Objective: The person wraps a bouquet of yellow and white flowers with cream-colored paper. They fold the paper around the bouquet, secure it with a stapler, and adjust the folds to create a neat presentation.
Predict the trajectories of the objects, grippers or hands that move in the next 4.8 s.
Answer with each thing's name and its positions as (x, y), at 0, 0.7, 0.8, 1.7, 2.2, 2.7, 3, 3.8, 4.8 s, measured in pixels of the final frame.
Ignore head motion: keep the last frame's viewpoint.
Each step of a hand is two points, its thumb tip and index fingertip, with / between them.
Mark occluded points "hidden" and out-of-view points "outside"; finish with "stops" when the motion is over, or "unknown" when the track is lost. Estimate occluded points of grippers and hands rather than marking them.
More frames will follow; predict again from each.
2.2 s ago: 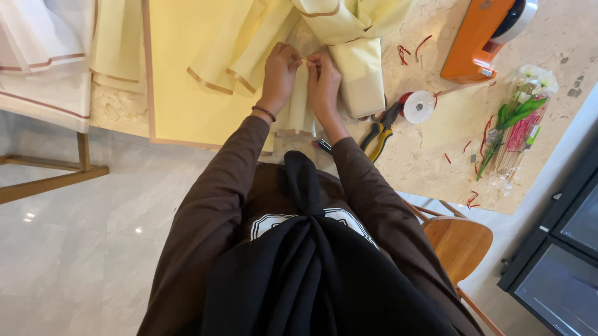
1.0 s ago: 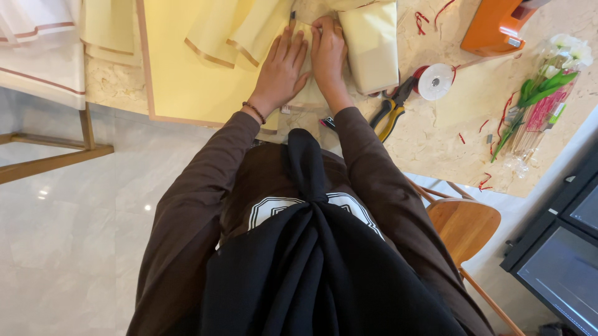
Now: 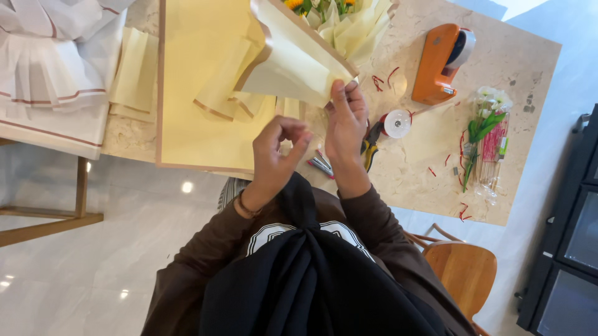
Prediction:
pleated cream paper sheet: (294, 58) (267, 51) (268, 50) (246, 56) (262, 62) (287, 79) (289, 75) (344, 102) (387, 139)
small red and silver stapler: (321, 165) (321, 165) (321, 165) (320, 163) (315, 129) (309, 137) (311, 138) (329, 168) (329, 168)
yellow and white bouquet in cream wrap: (341, 23) (341, 23) (341, 23) (341, 23) (341, 23) (341, 23) (341, 23) (341, 23) (348, 41)
left hand: (312, 138)/(307, 131) (315, 118)/(305, 102) (312, 116)/(303, 100) (290, 104)/(283, 91) (302, 114)/(294, 100) (306, 129)/(297, 118) (307, 126)/(299, 118) (332, 143)/(325, 124) (284, 104)/(283, 96)
right hand: (339, 88)/(337, 95) (329, 99)/(328, 106) (329, 99)/(324, 108) (304, 168)/(318, 147) (317, 150)/(314, 127) (307, 150)/(313, 136) (305, 137)/(313, 134) (369, 134)/(372, 132) (332, 93)/(338, 98)

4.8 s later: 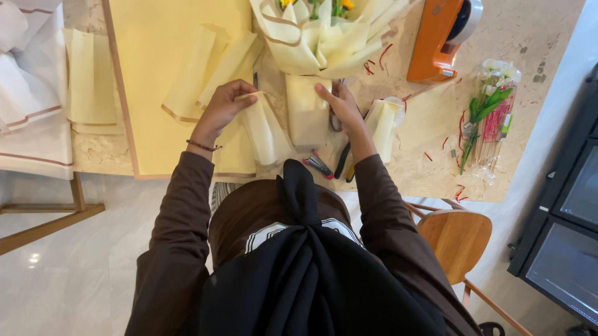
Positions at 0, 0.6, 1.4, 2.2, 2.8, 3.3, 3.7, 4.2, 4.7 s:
pleated cream paper sheet: (265, 129) (278, 110) (284, 92) (301, 97) (306, 110) (307, 113) (314, 118) (325, 115) (326, 118)
yellow and white bouquet in cream wrap: (322, 39) (325, 127) stops
left hand: (260, 102)/(259, 93) (291, 79)/(275, 74) (288, 70)/(287, 72) (295, 73)/(292, 72) (301, 71)/(293, 71) (303, 70)/(294, 71) (309, 79)/(300, 80) stops
right hand: (314, 85)/(323, 86) (299, 85)/(305, 86) (303, 86)/(301, 84) (303, 88)/(304, 80) (291, 104)/(300, 88) (279, 146)/(294, 116) (322, 107)/(337, 99) stops

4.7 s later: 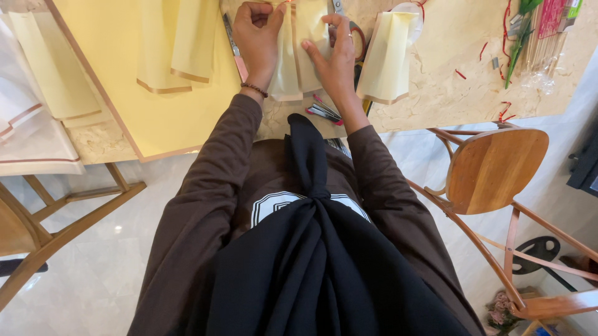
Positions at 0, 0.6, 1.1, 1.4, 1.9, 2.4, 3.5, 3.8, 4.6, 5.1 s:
left hand: (285, 2)/(272, 10) (286, 5)/(282, 13) (287, 12)/(292, 8) (290, 11)/(295, 7) (292, 11)/(295, 6) (289, 15)/(291, 4) (284, 18)/(287, 11) (283, 17)/(285, 7) outside/(270, 5) outside/(269, 9)
right hand: (302, 40)/(324, 23) (297, 33)/(291, 7) (300, 35)/(287, 9) (312, 22)/(289, 7) (308, 26)/(289, 9) (293, 49)/(286, 7) outside outside (293, 33)/(291, 35) (306, 11)/(298, 11)

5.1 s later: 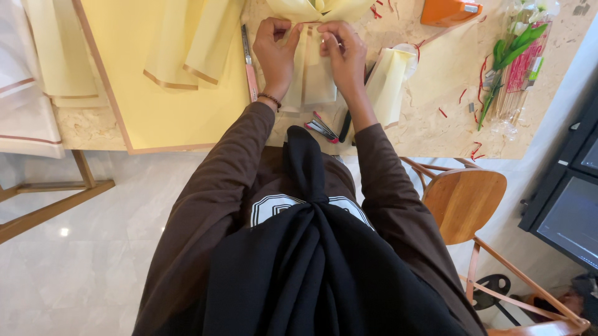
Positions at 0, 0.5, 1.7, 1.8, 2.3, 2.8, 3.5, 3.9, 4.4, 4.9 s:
pleated cream paper sheet: (296, 73) (294, 73) (297, 66) (297, 67) (293, 70) (280, 65) (280, 65) (275, 66) (293, 74) (319, 126)
yellow and white bouquet in cream wrap: (318, 9) (318, 9) (318, 9) (318, 9) (318, 9) (318, 9) (318, 9) (318, 9) outside outside
left hand: (303, 19)/(292, 26) (305, 18)/(292, 25) (300, 22)/(289, 27) (299, 26)/(289, 30) (300, 24)/(287, 23) (313, 84)/(298, 64) (272, 12)/(268, 11) (276, 15)/(266, 14) (279, 18)/(281, 22) (330, 58)/(310, 45)
right hand: (326, 33)/(319, 33) (315, 32)/(314, 29) outside outside/(474, 1) (454, 30)/(463, 28) (311, 77)/(301, 45) (353, 49)/(356, 37) (325, 37)/(349, 26) (336, 34)/(332, 37) (371, 54)/(353, 36)

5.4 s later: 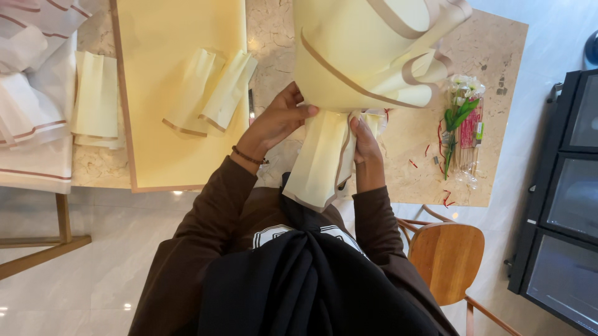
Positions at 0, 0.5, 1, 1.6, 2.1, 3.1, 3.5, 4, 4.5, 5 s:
pleated cream paper sheet: (374, 125) (374, 125) (374, 125) (375, 131) (312, 110) (309, 111) (306, 113) (304, 111) (309, 110) (310, 107)
pleated cream paper sheet: (320, 161) (298, 128) (286, 107) stops
yellow and white bouquet in cream wrap: (363, 61) (331, 51) (306, 63) stops
left hand: (323, 113)/(317, 89) (276, 83)/(277, 83) (247, 125)/(245, 115) (245, 158)/(251, 120) (291, 107)/(303, 90) (305, 84)/(301, 87) (305, 84)/(300, 87) (300, 92)/(298, 82) (300, 94)/(304, 80) (308, 104)/(305, 80)
right hand: (350, 118)/(338, 100) (332, 99)/(328, 92) (343, 113)/(344, 109) (361, 149)/(384, 121) (302, 126)/(311, 93) (309, 108)/(315, 87) (309, 109)/(304, 90) (313, 104)/(306, 86) (307, 102)/(307, 85) (302, 114)/(307, 88)

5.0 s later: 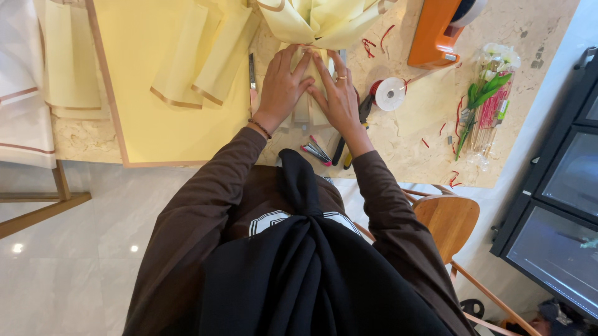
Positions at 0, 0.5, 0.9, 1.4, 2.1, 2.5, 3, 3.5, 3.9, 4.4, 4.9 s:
left hand: (317, 78)/(315, 50) (319, 78)/(315, 48) (318, 78)/(316, 48) (320, 83)/(316, 48) (320, 84)/(317, 51) (318, 84)/(316, 53) (320, 88)/(321, 57) (319, 106)/(320, 57) (315, 108)/(318, 59) (315, 109)/(316, 68) (316, 109)/(317, 70)
right hand: (309, 89)/(316, 59) (298, 110)/(315, 72) (303, 115)/(316, 77) (301, 117)/(316, 78) (318, 104)/(318, 80) (319, 103)/(319, 78) (315, 108)/(320, 81) (329, 122)/(334, 103) (448, 46)/(446, 45) (445, 63)/(442, 68) (345, 70)/(342, 47)

